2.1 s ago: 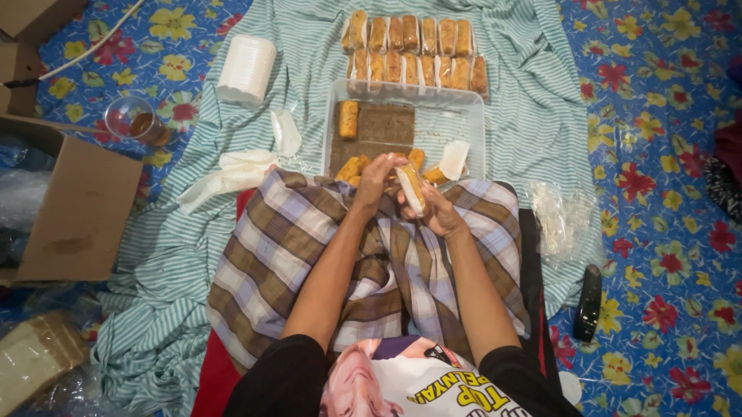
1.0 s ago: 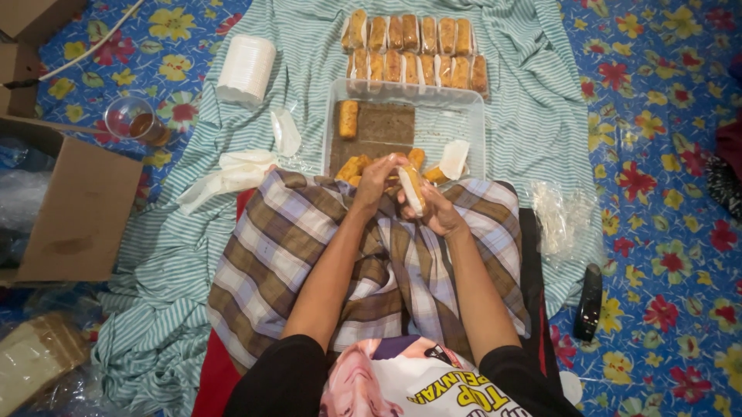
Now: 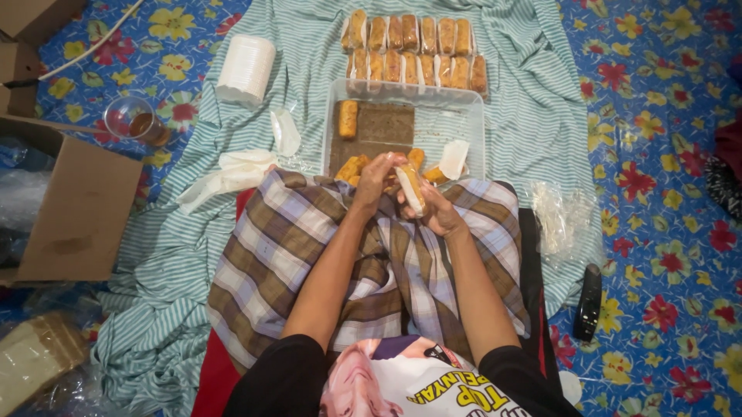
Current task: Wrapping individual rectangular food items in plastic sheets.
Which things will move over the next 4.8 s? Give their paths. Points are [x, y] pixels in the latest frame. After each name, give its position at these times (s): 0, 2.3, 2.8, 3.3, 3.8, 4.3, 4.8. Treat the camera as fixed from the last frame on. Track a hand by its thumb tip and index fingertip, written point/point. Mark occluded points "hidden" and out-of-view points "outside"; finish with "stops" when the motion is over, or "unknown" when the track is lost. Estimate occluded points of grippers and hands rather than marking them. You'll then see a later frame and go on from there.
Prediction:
golden fried snack with white liner in clear plastic wrap: [410, 189] [422, 180] [437, 178] [454, 191] [464, 203] [462, 196] [450, 200]
right hand: [423, 184]/[403, 167] [429, 177]/[418, 172] [444, 170]/[436, 171] [465, 180]/[447, 184] [472, 199]/[459, 187] [472, 188]/[451, 189] [461, 190]/[448, 190]

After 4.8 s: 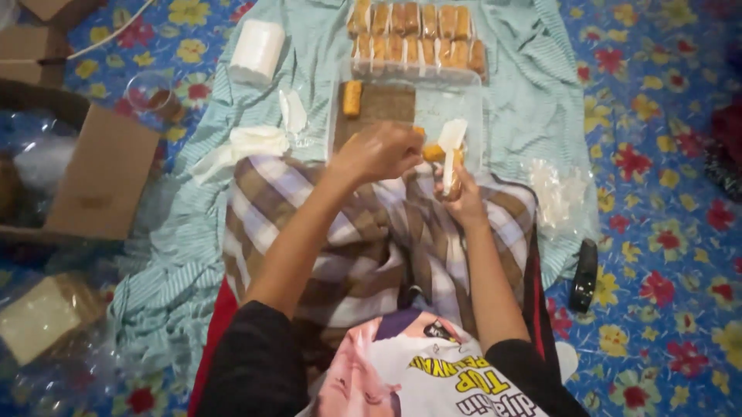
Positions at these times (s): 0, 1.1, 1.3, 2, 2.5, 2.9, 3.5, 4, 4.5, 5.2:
left hand: [416, 160]/[413, 155] [402, 161]/[403, 149] [399, 165]/[401, 154] [401, 158]/[399, 152] [400, 161]/[397, 148] [403, 162]/[401, 146] [403, 166]/[400, 161] [399, 183]/[397, 183] [394, 197]/[396, 196] [395, 192]/[396, 187]

